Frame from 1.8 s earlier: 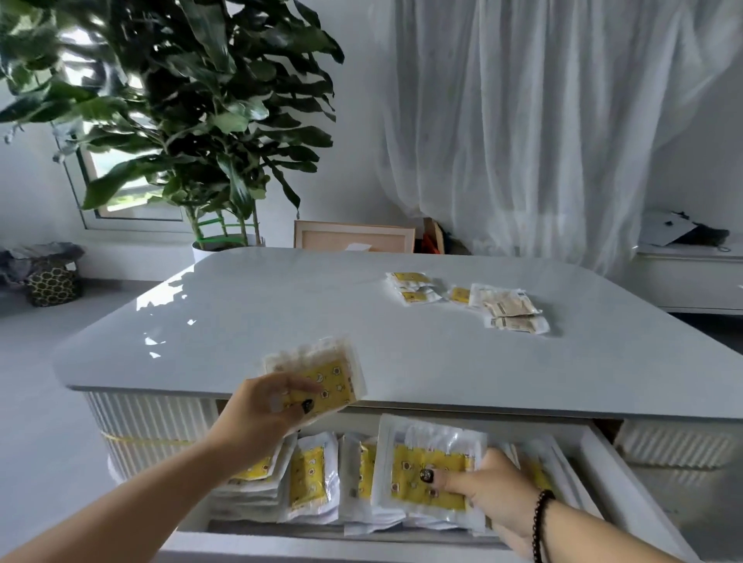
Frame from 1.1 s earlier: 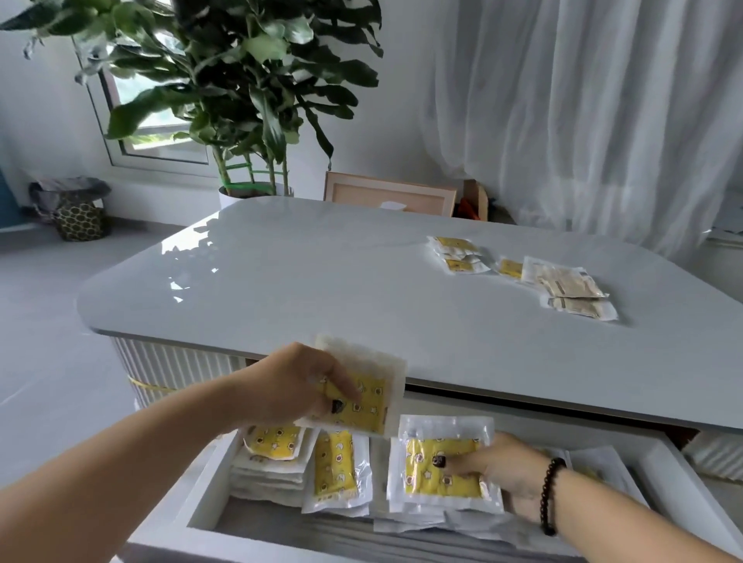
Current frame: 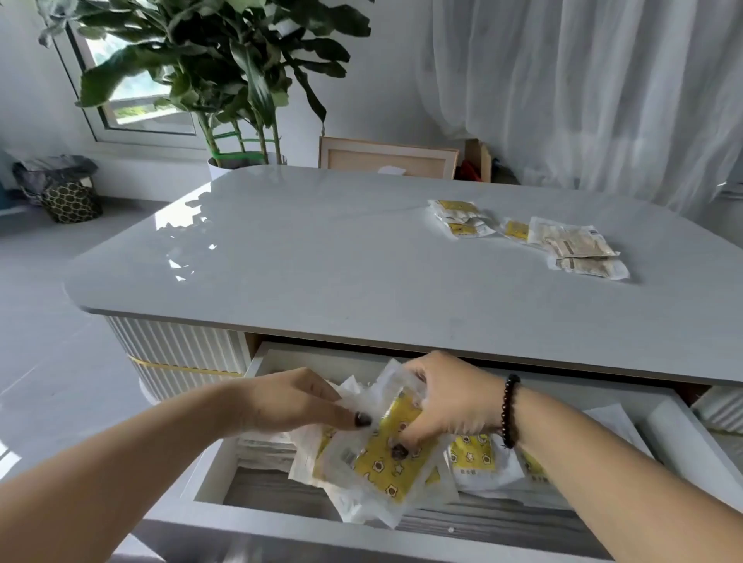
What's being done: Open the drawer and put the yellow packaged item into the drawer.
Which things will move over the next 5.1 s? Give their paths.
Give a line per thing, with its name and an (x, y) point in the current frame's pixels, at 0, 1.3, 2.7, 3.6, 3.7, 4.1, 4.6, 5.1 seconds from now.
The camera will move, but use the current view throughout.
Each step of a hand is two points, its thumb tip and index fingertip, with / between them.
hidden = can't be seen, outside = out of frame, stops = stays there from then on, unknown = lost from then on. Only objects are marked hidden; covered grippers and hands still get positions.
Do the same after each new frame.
bunch of yellow packets in clear wrappers: (329, 441) (281, 394) (354, 417) (413, 429) (435, 430) (418, 425) (413, 428) (413, 437)
bunch of yellow packets in clear wrappers: (392, 447) (401, 410) (470, 455) stops
left hand: (364, 425)/(356, 450) (279, 379)/(294, 372) (351, 384)/(338, 370) (385, 375)/(373, 390) (374, 394)/(361, 397) (357, 464)/(385, 396) (365, 455)/(388, 396) (443, 348)/(455, 352)
right hand: (391, 451)/(388, 412) (379, 418)/(395, 417) (375, 413)/(365, 397) (420, 424)/(417, 415) (440, 426)/(443, 420) (420, 424)/(434, 417) (430, 409)/(451, 399) (526, 367)/(525, 379)

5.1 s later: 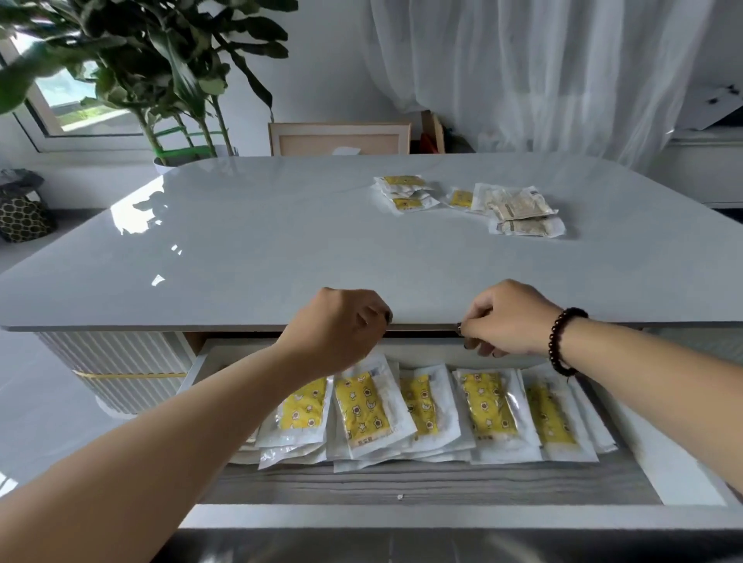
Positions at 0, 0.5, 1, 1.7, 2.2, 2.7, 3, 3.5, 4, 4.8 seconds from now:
stack of yellow packets with pale backs: (521, 210) (521, 210) (511, 189) (428, 207) (434, 194) (414, 196) (417, 195) (382, 182) (358, 194) (357, 197)
left hand: (377, 317)/(389, 320) (391, 225)/(401, 224) (399, 189)/(408, 182) (406, 210)/(411, 200) (392, 186)/(397, 182) (394, 178)/(415, 185) (402, 200)/(407, 193) (377, 186)/(375, 170) (348, 191)/(304, 160) (344, 194)/(352, 177)
right hand: (460, 325)/(460, 337) (537, 241)/(544, 233) (501, 209)/(525, 195) (423, 218)/(448, 195) (458, 195)/(472, 184) (425, 203)/(418, 186) (431, 191)/(432, 165) (430, 195)/(436, 188) (400, 216)/(411, 196) (412, 227)/(414, 204)

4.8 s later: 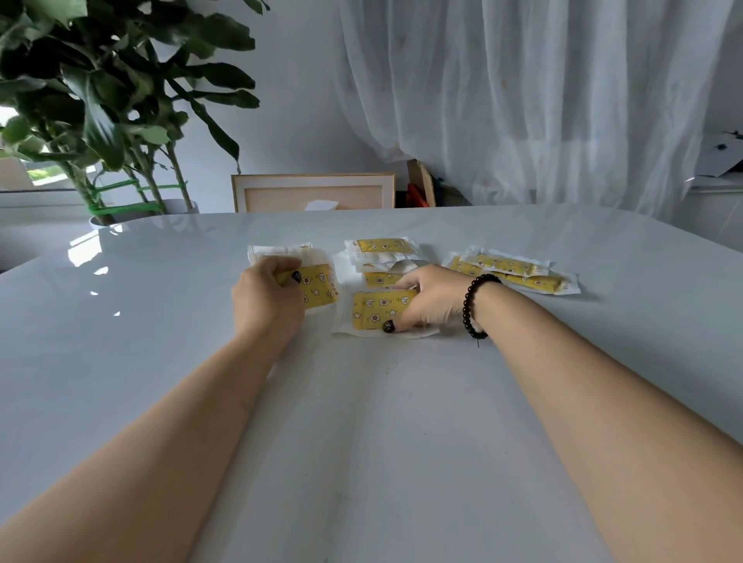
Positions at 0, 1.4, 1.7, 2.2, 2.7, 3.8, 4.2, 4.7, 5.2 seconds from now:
stack of yellow packets with pale backs: (302, 284) (378, 298) (379, 298) (353, 300) (352, 300) (350, 297) (324, 263) outside outside
yellow patterned packets: (505, 265) (472, 280) (473, 272) (407, 293) (403, 300) (403, 302) (435, 224) outside outside
left hand: (280, 281)/(296, 255) (344, 288)/(346, 284) (345, 287)/(346, 284) (347, 287)/(349, 281) (360, 295)/(362, 293) (372, 305)/(366, 304) (312, 282)/(324, 271) outside outside
right hand: (385, 331)/(388, 290) (478, 276)/(498, 264) (472, 278)/(484, 239) (416, 296)/(418, 274) (414, 310)/(402, 270) (413, 310)/(400, 282) (448, 239)/(438, 202) outside/(578, 512) outside

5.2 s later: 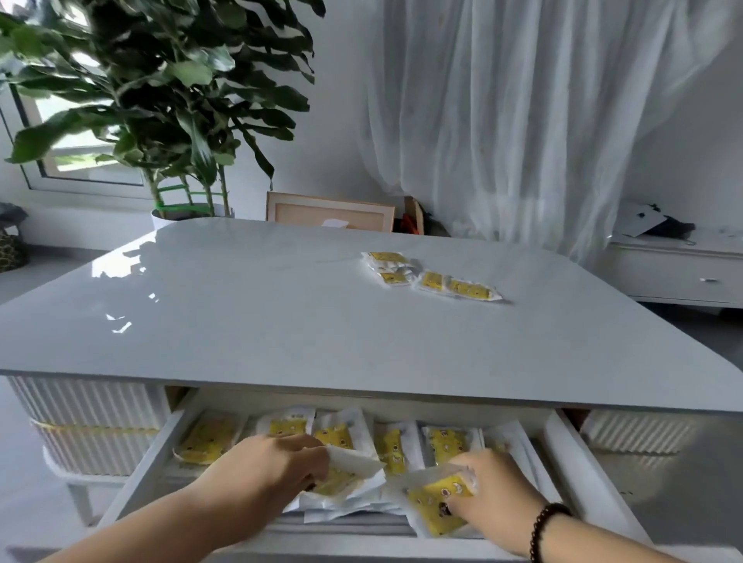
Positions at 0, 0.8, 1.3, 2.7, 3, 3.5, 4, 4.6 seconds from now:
stack of yellow packets with pale backs: (339, 478) (366, 512) (386, 511) (431, 507) (478, 482) (458, 478) (458, 481) (461, 488)
yellow patterned packets: (441, 501) (542, 503) (528, 480) (523, 456) stops
left hand: (312, 476)/(312, 479) (342, 518)/(341, 527) (368, 500)/(359, 520) (410, 467)/(399, 448) (386, 500)/(392, 443) (372, 520)/(393, 458) (378, 527)/(402, 460) (408, 442)/(418, 441)
right hand: (441, 491)/(426, 461) (535, 505)/(528, 473) (531, 466)/(485, 438) (436, 491)/(433, 467) (475, 481)/(496, 472) (465, 467)/(494, 474) (463, 502)/(455, 465) (469, 487)/(454, 446)

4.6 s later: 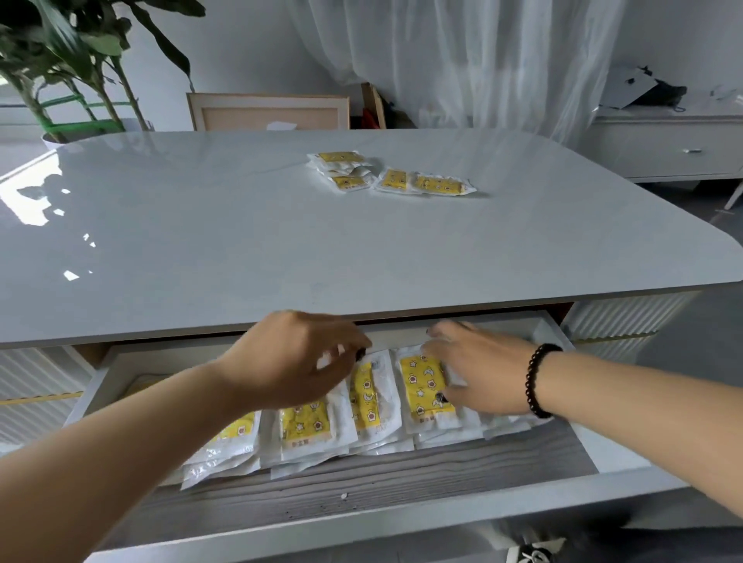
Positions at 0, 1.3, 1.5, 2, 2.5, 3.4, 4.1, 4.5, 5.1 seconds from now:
small pile of yellow packets: (339, 160) (343, 147) (341, 147) (334, 156) (316, 164) (284, 159) (295, 163) (279, 162) (276, 157)
yellow patterned packets: (349, 181) (349, 181) (349, 181) (349, 181) (344, 176) (334, 167) (335, 153) (332, 163) (331, 165)
left hand: (357, 353)/(371, 349) (347, 157)/(326, 132) (339, 166)/(333, 155) (309, 170)/(317, 167) (304, 172)/(281, 162) (278, 171)/(277, 150) (302, 154)/(291, 166) (261, 175)/(235, 139) (254, 171)/(261, 150)
right hand: (434, 385)/(418, 345) (378, 175)/(387, 168) (374, 178)/(386, 167) (360, 162)/(344, 136) (340, 166)/(335, 133) (334, 175)/(340, 143) (307, 176)/(310, 186) (326, 170)/(330, 178) (311, 180)/(334, 186)

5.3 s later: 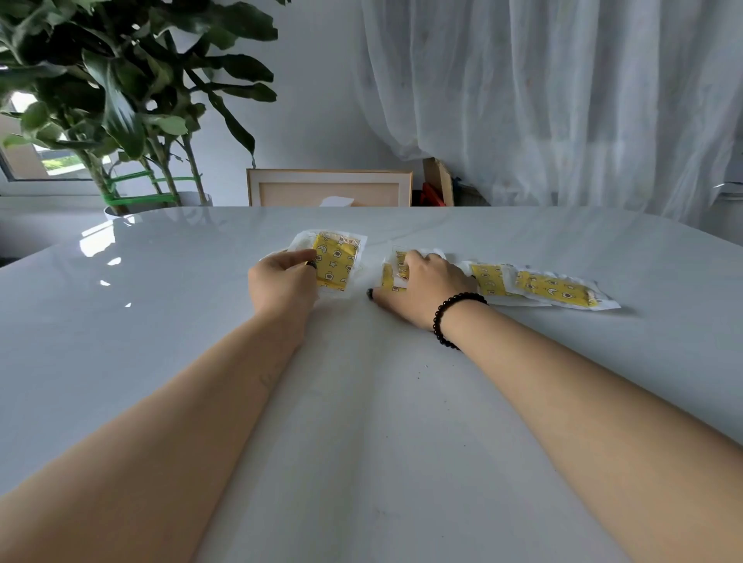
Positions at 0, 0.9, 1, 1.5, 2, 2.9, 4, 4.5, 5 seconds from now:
small pile of yellow packets: (333, 261) (340, 280) (342, 278) (345, 270) (362, 264) (370, 283) hidden outside outside
yellow patterned packets: (401, 270) (365, 247) (369, 249) (386, 267) (435, 263) (479, 247) hidden hidden outside
left hand: (304, 274)/(314, 249) (321, 249)/(346, 262) (343, 253)/(352, 266) (344, 257)/(361, 240) (338, 264)/(345, 202) (357, 291)/(329, 211) unknown
right hand: (370, 290)/(406, 274) (399, 275)/(373, 254) (408, 277)/(372, 253) (390, 273)/(402, 259) (433, 262)/(447, 221) (479, 264)/(488, 227) unknown

